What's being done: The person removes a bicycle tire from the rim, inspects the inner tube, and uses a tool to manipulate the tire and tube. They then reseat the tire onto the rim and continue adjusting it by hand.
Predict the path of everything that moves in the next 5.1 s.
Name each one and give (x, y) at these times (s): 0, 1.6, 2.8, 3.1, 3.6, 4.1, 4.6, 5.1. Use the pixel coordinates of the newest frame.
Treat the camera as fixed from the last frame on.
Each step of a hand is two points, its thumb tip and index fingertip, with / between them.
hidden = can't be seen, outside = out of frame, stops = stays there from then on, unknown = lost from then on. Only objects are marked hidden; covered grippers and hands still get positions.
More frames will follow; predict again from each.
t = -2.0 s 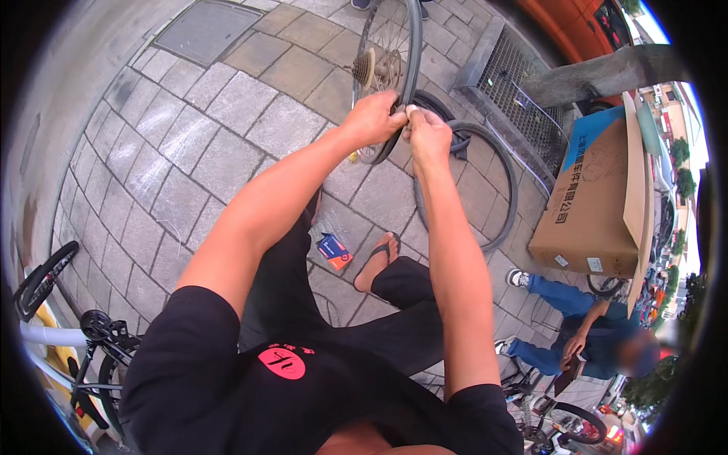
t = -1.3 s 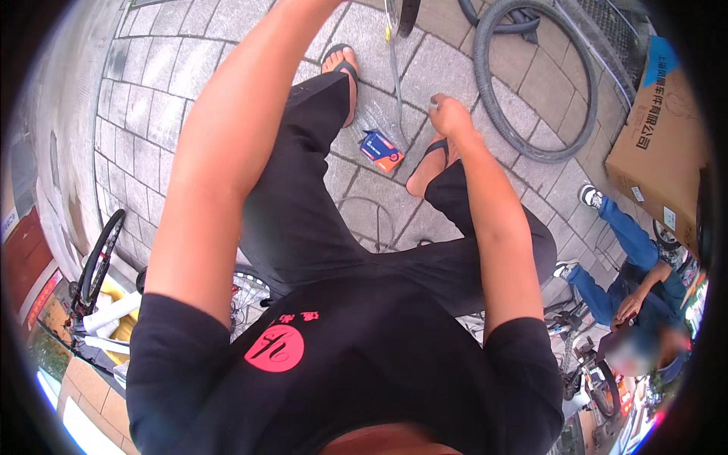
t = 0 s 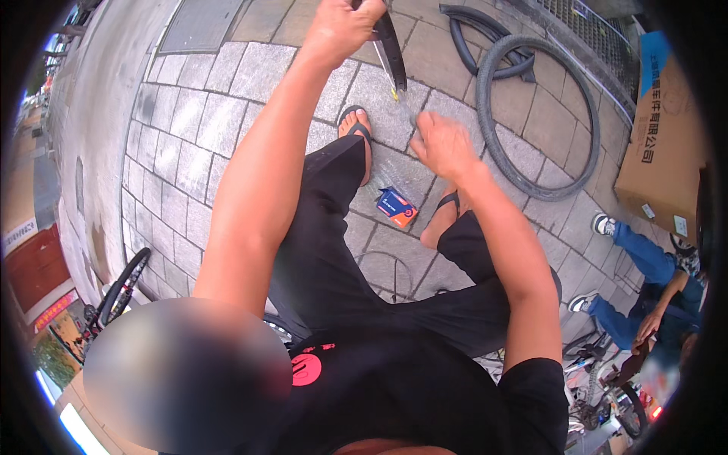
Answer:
bicycle wheel: (384, 40) (382, 51) (362, 6) (363, 8) (378, 16) (379, 12) (374, 8) (372, 7)
gray rubber rim strip: (408, 111) (424, 90) outside outside outside outside outside outside
left hand: (380, 1)/outside (407, 18)/(393, 23) (403, 27)/(401, 30) (397, 25)/(396, 32) (386, 24)/(391, 31) (387, 24)/(393, 30) (383, 24)/(391, 28) (380, 24)/(391, 29)
right hand: (418, 139)/(425, 127) (439, 79)/(452, 72) (407, 47)/(411, 33) (403, 44)/(416, 38) (395, 36)/(403, 37) (398, 36)/(405, 12) (393, 31)/(400, 20) (392, 31)/(400, 30)

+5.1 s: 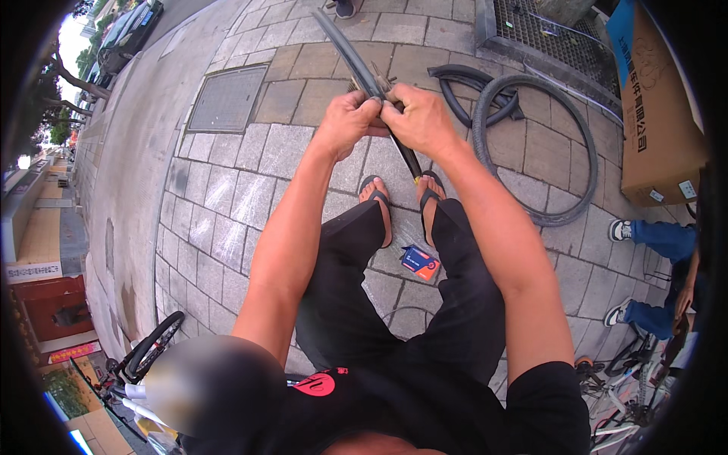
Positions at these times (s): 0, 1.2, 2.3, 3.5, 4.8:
bicycle wheel: (370, 88) (389, 130) (396, 143) (365, 113) (352, 98)
gray rubber rim strip: (350, 56) hidden (406, 220) (415, 199) (397, 157)
left hand: (378, 101)/(387, 104) (385, 116)/(388, 107) (384, 119)/(386, 104) (347, 131)/(352, 119) (390, 133)/(380, 117)
right hand: (388, 106)/(394, 103) (421, 98)/(425, 108) (422, 233)/(417, 231) (419, 248)/(411, 242) (385, 121)/(380, 113)

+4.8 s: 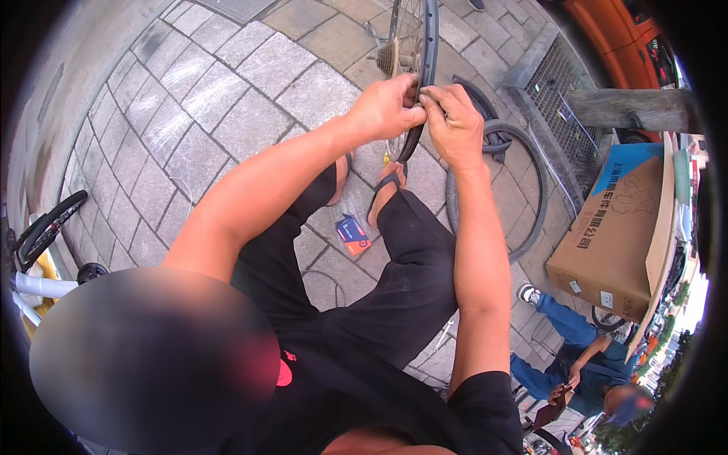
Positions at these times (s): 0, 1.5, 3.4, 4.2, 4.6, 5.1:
bicycle wheel: (409, 59) (405, 45) (396, 44) (399, 42) stops
gray rubber rim strip: (412, 134) (436, 12) (431, 10) stops
left hand: (423, 112)/(419, 92) (394, 121)/(397, 107) (393, 130)/(399, 109) (396, 128)/(405, 113) (395, 129)/(401, 114) (399, 125)/(406, 109)
right hand: (429, 100)/(430, 90) (425, 52)/(426, 60) (399, 80)/(400, 94) (415, 54)/(414, 64) (417, 49)/(417, 58) (421, 44)/(423, 56)

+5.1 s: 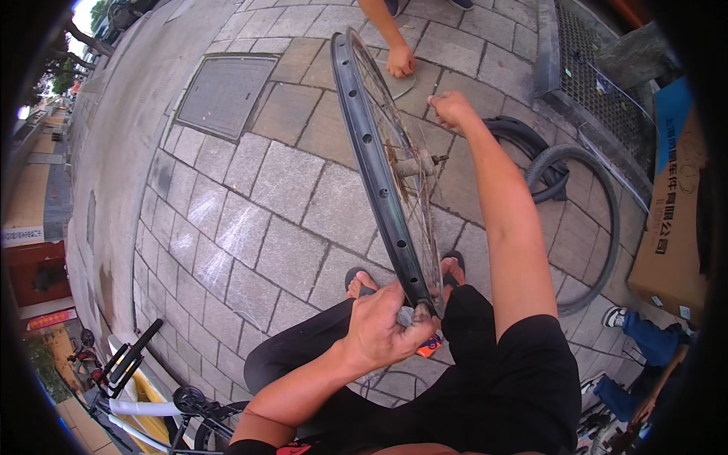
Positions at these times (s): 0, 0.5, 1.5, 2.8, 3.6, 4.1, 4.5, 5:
bicycle wheel: (394, 168) (396, 169) (395, 171) (382, 174) (396, 163) (403, 169) (401, 181) (399, 208)
gray rubber rim strip: (407, 88) (344, 14) (445, 240) (465, 219) (313, 20) (313, 17) (345, 50) (397, 125)
left hand: (421, 308)/(425, 285) (421, 307)/(425, 288) (452, 313)/(439, 268) (460, 312)/(445, 267) (456, 307)/(442, 264) (456, 302)/(447, 267) (452, 291)/(443, 262) (443, 284)/(433, 266)
right hand: (428, 97)/(436, 110) (421, 88)/(435, 89) (408, 52)/(418, 56) (395, 15)/(405, 19) outside outside (361, 88)/(367, 75) (449, 204)/(448, 175)

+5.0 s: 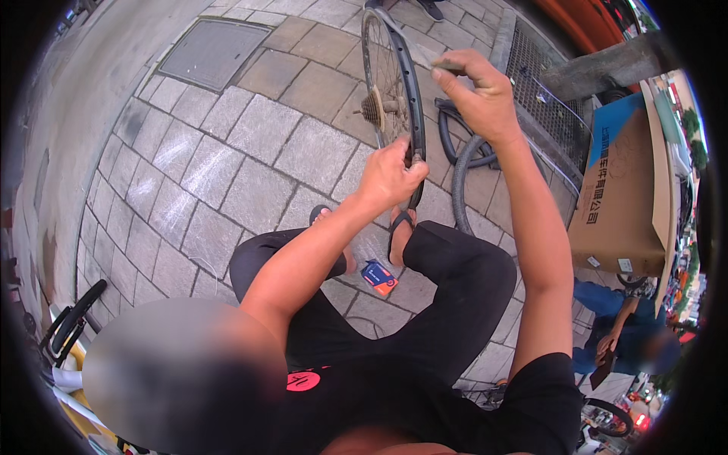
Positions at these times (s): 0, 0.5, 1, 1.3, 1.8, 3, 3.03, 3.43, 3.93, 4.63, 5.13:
gray rubber rim strip: (412, 48) (414, 73) (417, 70) (420, 78) (420, 78) (429, 83) (430, 83) (429, 83) (427, 83) (428, 83) (418, 85)
left hand: (422, 163)/(412, 154) (424, 162)/(415, 152) (430, 161)/(417, 152) (428, 161)/(418, 149) (430, 161)/(418, 152) (433, 163)/(426, 138) (433, 163)/(427, 137) (433, 161)/(425, 138) (437, 155)/(425, 150) (438, 154)/(422, 150) (430, 155)/(419, 153)
right hand: (438, 79)/(438, 66) (436, 129)/(433, 118) (436, 136)/(434, 124) (440, 152)/(437, 141) (442, 157)/(431, 146) (477, 158)/(440, 145) (479, 157)/(441, 145) (477, 156)/(438, 145) (475, 156)/(439, 146) (471, 157)/(438, 144) (469, 147)/(446, 132)

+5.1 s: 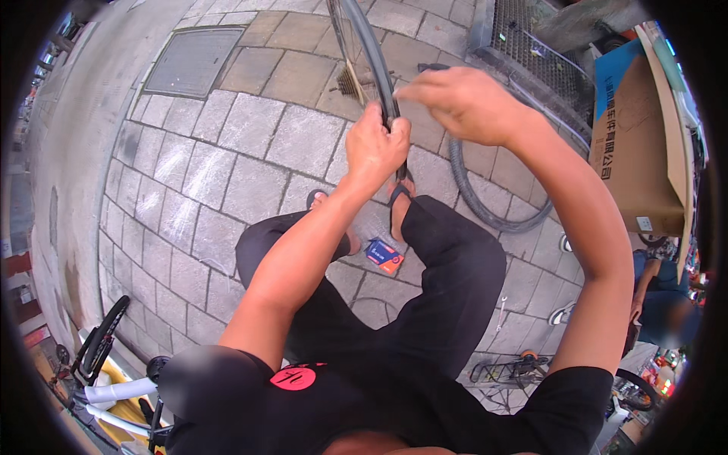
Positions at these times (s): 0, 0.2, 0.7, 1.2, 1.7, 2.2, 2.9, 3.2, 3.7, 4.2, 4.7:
bicycle wheel: (364, 77) (375, 86) (382, 97) (386, 97) (384, 91) (372, 83) (365, 82) (367, 83) (373, 82) stops
gray rubber rim strip: (373, 51) (371, 61) (350, 52) (358, 45) (375, 47) (377, 49) (369, 52) (370, 53) (369, 51) (377, 53) (378, 51)
black electrical tape roll: hidden hidden (424, 328) (430, 318) (530, 228) (431, 155) (416, 150) (413, 145) (412, 143) (417, 151) (410, 151)
left hand: (400, 121)/(390, 122) (390, 109)/(375, 110) (365, 85)/(361, 84) (367, 83)/(363, 80) (391, 99)/(374, 105) (400, 106)/(386, 108) (392, 107)/(382, 109) (392, 108)/(378, 111) (391, 106)/(382, 107) (396, 107)/(391, 111) (399, 109)/(389, 113)
right hand: (436, 105)/(406, 93) (494, 138)/(487, 115) (471, 308)/(469, 308) (429, 316)/(425, 319) (541, 231)/(537, 209) (447, 138)/(441, 137) (431, 136)/(426, 140) (430, 136)/(424, 137) (424, 139)/(416, 141) (413, 149)/(418, 141) (411, 148)/(413, 145)

